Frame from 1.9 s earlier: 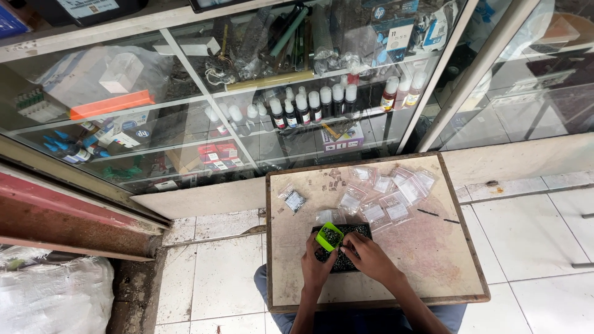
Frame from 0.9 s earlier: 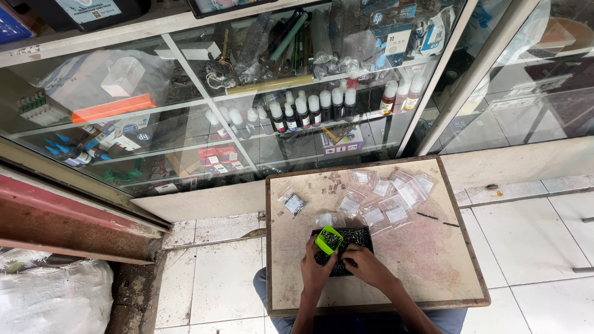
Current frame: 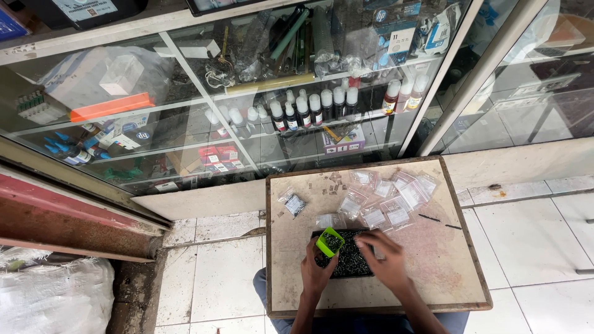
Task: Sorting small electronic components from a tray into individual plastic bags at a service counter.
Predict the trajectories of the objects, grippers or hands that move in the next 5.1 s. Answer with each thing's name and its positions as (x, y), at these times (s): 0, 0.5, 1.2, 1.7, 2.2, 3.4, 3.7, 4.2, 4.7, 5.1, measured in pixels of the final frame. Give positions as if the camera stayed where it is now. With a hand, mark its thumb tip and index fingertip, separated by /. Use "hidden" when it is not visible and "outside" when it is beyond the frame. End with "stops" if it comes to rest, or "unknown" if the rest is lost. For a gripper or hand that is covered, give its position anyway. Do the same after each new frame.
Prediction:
right hand: (358, 244)/(356, 237) (349, 263)/(349, 256) (346, 269)/(349, 268) (349, 267)/(346, 269) (349, 254)/(346, 256) (340, 252)/(340, 252) (344, 271)/(343, 264) (347, 265)/(349, 268) (351, 266)/(347, 267) (353, 263)/(347, 266)

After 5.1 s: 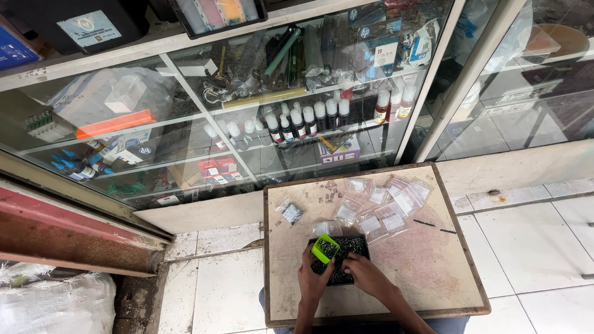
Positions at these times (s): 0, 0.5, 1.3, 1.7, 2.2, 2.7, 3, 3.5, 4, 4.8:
right hand: (350, 270)/(344, 273) (351, 254)/(349, 248) (343, 279)/(343, 269) (343, 274)/(343, 276) (342, 266)/(340, 264) (345, 250)/(344, 244) (334, 267)/(335, 256) (341, 279)/(343, 273) (346, 274)/(344, 276) (363, 244)/(365, 239)

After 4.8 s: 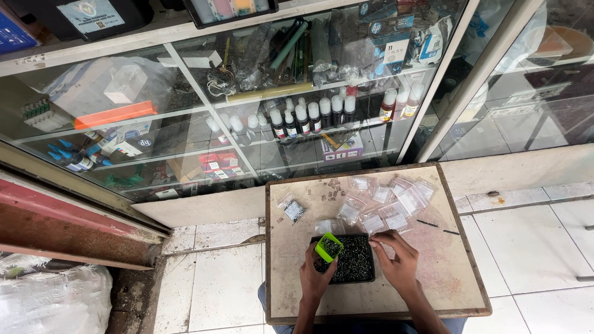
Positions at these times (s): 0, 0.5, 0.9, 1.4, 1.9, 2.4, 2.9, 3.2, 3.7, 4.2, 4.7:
right hand: (369, 244)/(371, 239) (341, 257)/(340, 255) (345, 273)/(343, 270) (343, 270)/(345, 270) (353, 256)/(347, 256) (347, 249)/(346, 242) (346, 276)/(345, 269) (343, 274)/(344, 275) (345, 265)/(345, 271) (354, 252)/(349, 251) (337, 262)/(331, 248)

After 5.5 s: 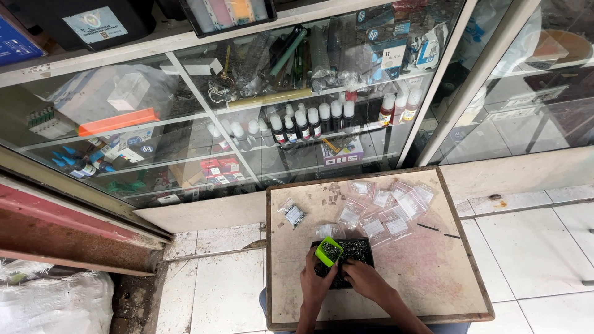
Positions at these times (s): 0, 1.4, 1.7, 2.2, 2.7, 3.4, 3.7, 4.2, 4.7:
right hand: (345, 277)/(345, 278) (334, 268)/(331, 253) (344, 275)/(345, 267) (347, 277)/(346, 279) (347, 269)/(339, 271) (361, 249)/(358, 245) (339, 268)/(334, 256) (347, 279)/(348, 274) (349, 275)/(346, 277)

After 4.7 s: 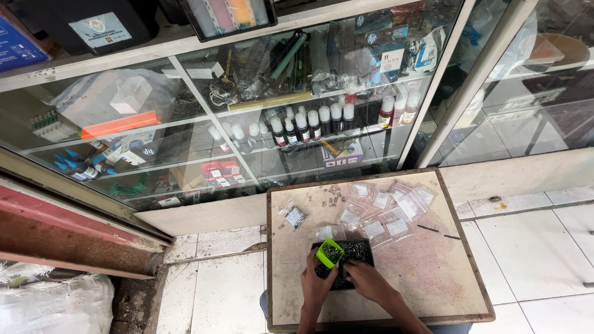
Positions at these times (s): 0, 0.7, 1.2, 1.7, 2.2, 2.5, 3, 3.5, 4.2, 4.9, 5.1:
right hand: (350, 277)/(347, 279) (370, 252)/(366, 246) (339, 266)/(333, 249) (346, 282)/(346, 270) (347, 277)/(347, 278) (352, 268)/(347, 272) (364, 250)/(361, 247) (347, 270)/(351, 268) (344, 277)/(346, 279) (379, 256)/(381, 251) (357, 251)/(356, 247)

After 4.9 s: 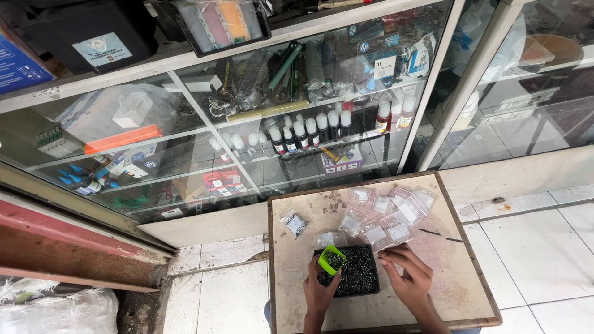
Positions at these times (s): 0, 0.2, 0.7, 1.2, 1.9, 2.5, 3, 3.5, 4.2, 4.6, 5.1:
right hand: (379, 261)/(381, 256) (358, 257)/(357, 253) (347, 268)/(346, 263) (348, 288)/(350, 277) (351, 276)/(349, 279) (354, 256)/(353, 251) (353, 278)/(353, 272) (356, 288)/(353, 288) (366, 287)/(355, 287) (368, 275)/(360, 278) (359, 256)/(356, 255)

